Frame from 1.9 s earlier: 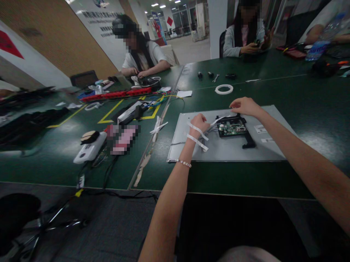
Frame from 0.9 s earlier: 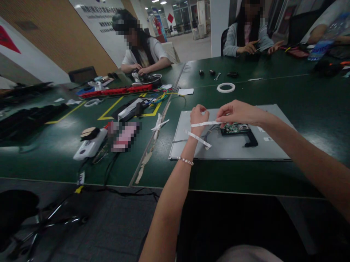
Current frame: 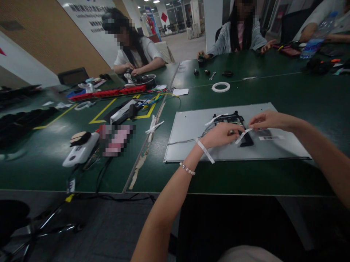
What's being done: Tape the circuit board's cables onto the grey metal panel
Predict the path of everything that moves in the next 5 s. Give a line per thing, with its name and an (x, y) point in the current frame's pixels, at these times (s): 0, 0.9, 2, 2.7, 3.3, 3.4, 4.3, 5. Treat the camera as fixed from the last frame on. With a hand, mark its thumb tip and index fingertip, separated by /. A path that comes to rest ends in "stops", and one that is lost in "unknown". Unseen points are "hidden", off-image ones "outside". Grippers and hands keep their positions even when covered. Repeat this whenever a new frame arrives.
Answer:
white tape strip: (243, 135) (246, 134) (251, 132) stops
white tape strip: (205, 151) (205, 151) (205, 151) (205, 143) (217, 128) (215, 128) (207, 134) (205, 132)
left hand: (238, 136)/(247, 134) (238, 140)/(244, 140) (233, 118)/(235, 122) (230, 121)/(232, 123) (212, 125)/(210, 127) (209, 126)/(208, 127) (199, 129)/(201, 130) (195, 127)/(197, 124)
right hand: (251, 128)/(250, 130) (250, 130)/(251, 131) (227, 151)/(212, 153) (225, 151)/(221, 150) (229, 134)/(226, 132) (227, 134)/(223, 133) (218, 139)/(215, 140) (217, 146)/(212, 143)

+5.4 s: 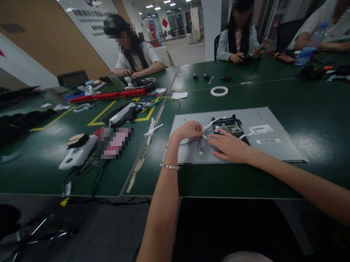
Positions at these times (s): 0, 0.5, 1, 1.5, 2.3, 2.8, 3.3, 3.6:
grey metal panel: (230, 136) (230, 136) (231, 137) (237, 137) (285, 126) (304, 119) (314, 112) (314, 110)
circuit board on black bracket with cables: (229, 127) (229, 127) (227, 130) (230, 130) (284, 120) (314, 121) (330, 122) (330, 124)
white tape strip: (205, 137) (206, 138) (313, 102) stops
left hand: (202, 135)/(201, 136) (201, 135)/(200, 135) (193, 117)/(192, 120) (190, 115)/(191, 118) (194, 120)/(193, 122) (198, 125)/(197, 126) stops
right hand: (213, 153)/(208, 145) (215, 151)/(211, 147) (217, 164)/(206, 148) (218, 161)/(214, 144) (251, 128)/(257, 117) (270, 117)/(280, 112) (291, 112)/(304, 106) (294, 110)/(308, 105)

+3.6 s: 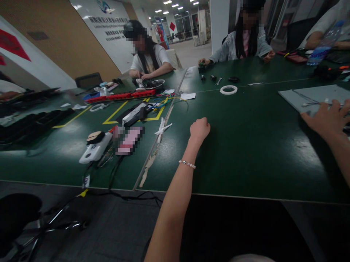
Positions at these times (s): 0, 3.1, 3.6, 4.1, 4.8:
circuit board on black bracket with cables: (346, 125) hidden hidden hidden (265, 131)
left hand: (208, 124)/(207, 125) (210, 126)/(208, 124) (209, 126)/(208, 124) (209, 126)/(207, 124) (227, 125)/(226, 120)

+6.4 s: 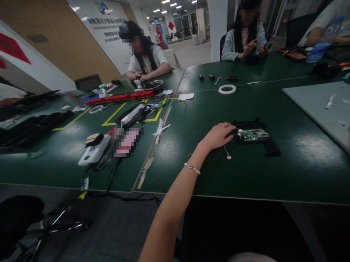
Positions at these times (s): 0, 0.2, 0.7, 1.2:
white tape strip: (344, 124) (303, 121) (234, 118) (207, 138)

